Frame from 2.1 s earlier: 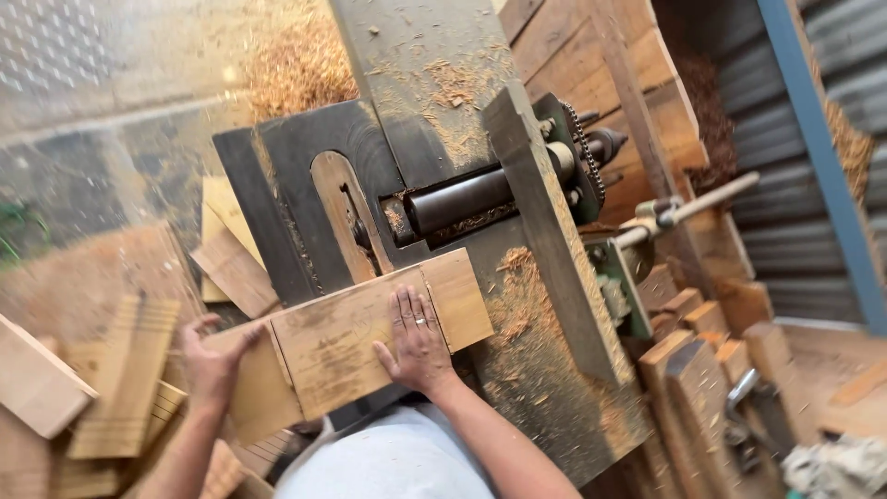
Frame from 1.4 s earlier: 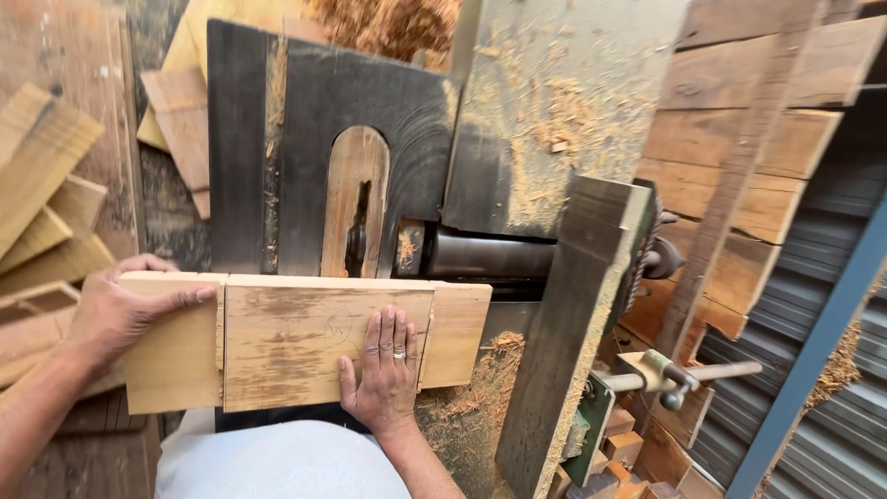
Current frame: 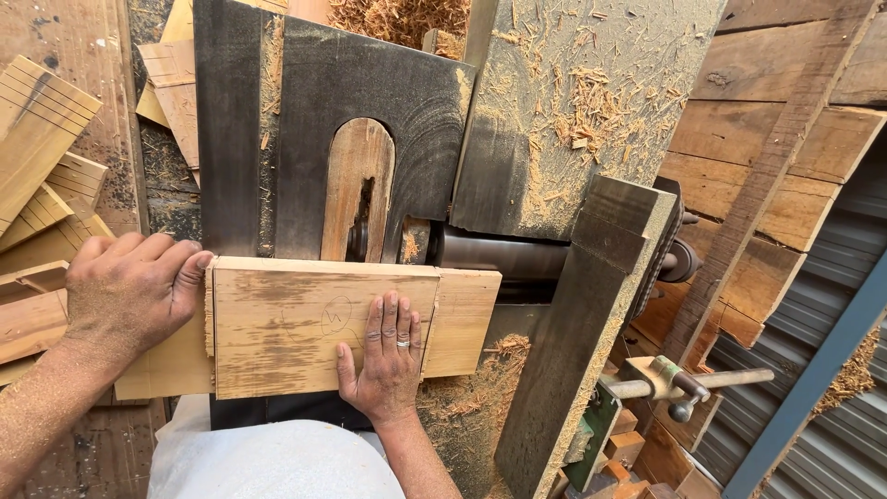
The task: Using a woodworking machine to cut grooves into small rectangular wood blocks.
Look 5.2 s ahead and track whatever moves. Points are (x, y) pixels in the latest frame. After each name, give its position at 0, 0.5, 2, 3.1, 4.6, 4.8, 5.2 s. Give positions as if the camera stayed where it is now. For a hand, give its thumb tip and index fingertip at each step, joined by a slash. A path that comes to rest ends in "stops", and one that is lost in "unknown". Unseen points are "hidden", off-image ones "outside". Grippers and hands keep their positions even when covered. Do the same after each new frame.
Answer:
flat wooden board assembly: (308, 330) (302, 324) (296, 312) (308, 283) (343, 208) (342, 206) (346, 199)
left hand: (205, 255)/(185, 261) (205, 234)/(185, 243) (196, 203)/(158, 228) (199, 169)/(146, 202) (213, 78)/(157, 108) (211, 70)/(163, 97) (218, 63)/(162, 96)
right hand: (345, 345)/(380, 303) (337, 337)/(383, 295) (319, 334)/(376, 289) (326, 316)/(385, 268) (363, 262)/(429, 211) (365, 256)/(431, 206) (366, 244)/(434, 194)

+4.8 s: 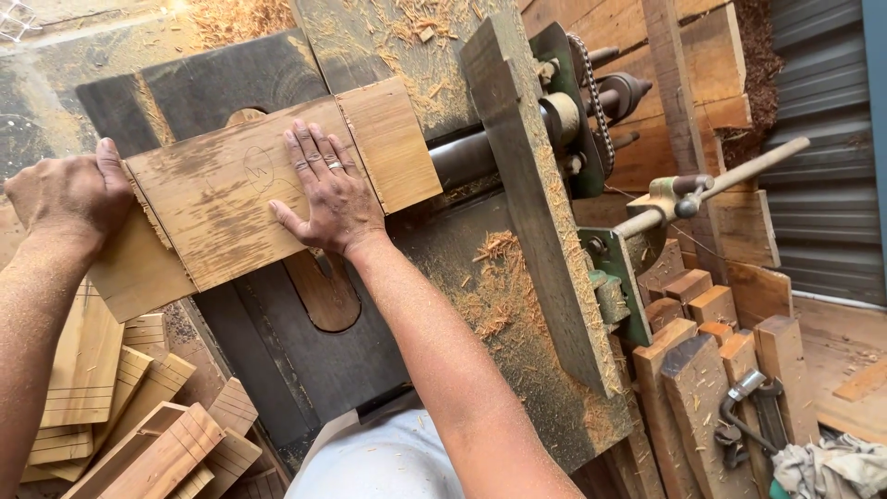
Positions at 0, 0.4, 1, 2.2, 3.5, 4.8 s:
flat wooden board assembly: (254, 191) (249, 182) (230, 187) (288, 388) (262, 319) (235, 295)
left hand: (102, 153)/(94, 199) (98, 141)/(86, 194) (65, 180)/(73, 227) (154, 363)/(125, 347) (109, 307)/(90, 294) (79, 280)/(67, 292)
right hand: (272, 203)/(290, 131) (265, 193)/(285, 121) (240, 193)/(242, 118) (326, 439)/(305, 387) (289, 337)/(305, 276) (277, 303)/(285, 243)

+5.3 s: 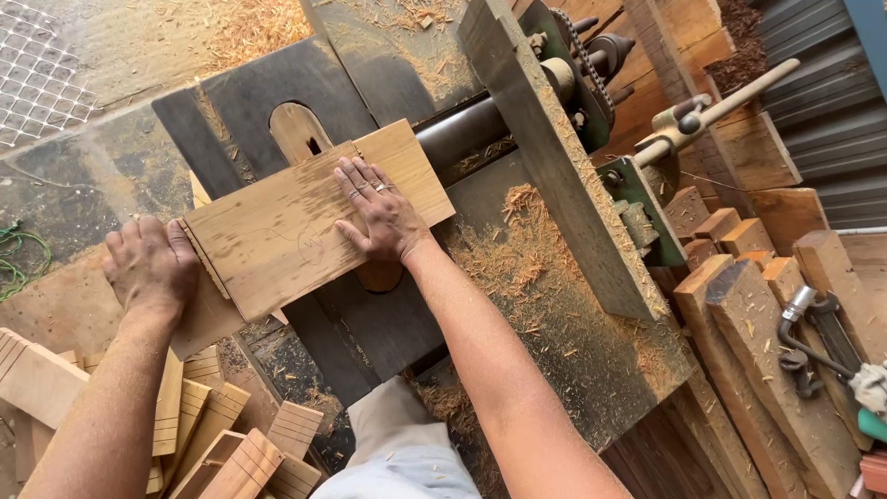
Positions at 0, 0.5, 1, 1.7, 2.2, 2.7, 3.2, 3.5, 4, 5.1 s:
flat wooden board assembly: (305, 230) (300, 220) (295, 206) (289, 191) (285, 182) (272, 164) (251, 263) (360, 347) (359, 298) (343, 261)
left hand: (176, 225)/(162, 236) (170, 217)/(156, 230) (166, 206)/(150, 221) (156, 193)/(140, 207) (154, 182)/(139, 196) (139, 167)/(123, 180) (128, 302)/(117, 314) (246, 355)/(236, 359) (245, 289)/(236, 285) (221, 254)/(211, 257)
right hand: (338, 221)/(340, 168) (333, 213)/(334, 160) (328, 200)/(330, 146) (322, 184)/(322, 128) (319, 173)/(319, 116) (305, 153)/(302, 95) (286, 254)/(275, 197) (394, 336)/(389, 288) (392, 285)/(398, 237) (374, 246)/(379, 199)

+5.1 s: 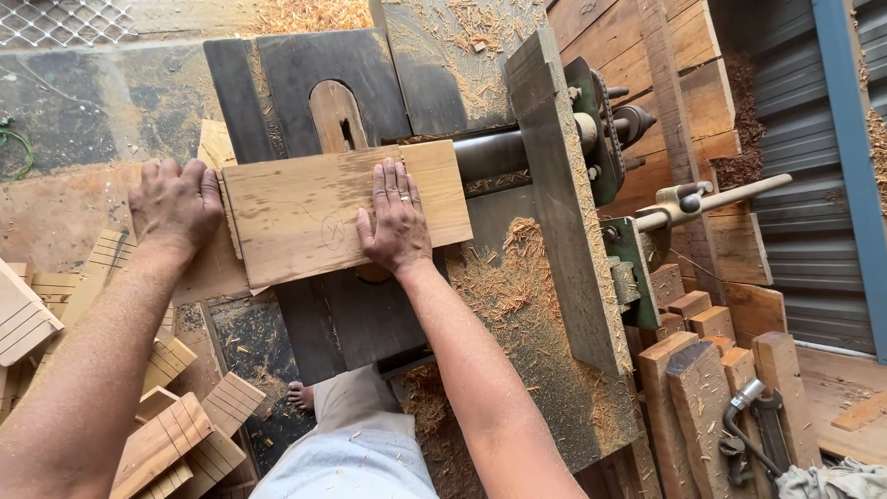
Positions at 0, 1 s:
flat wooden board assembly: (330, 216) (323, 187)
left hand: (208, 174)/(197, 176) (203, 148)/(191, 152)
right hand: (365, 209)/(383, 165) (357, 184)/(377, 136)

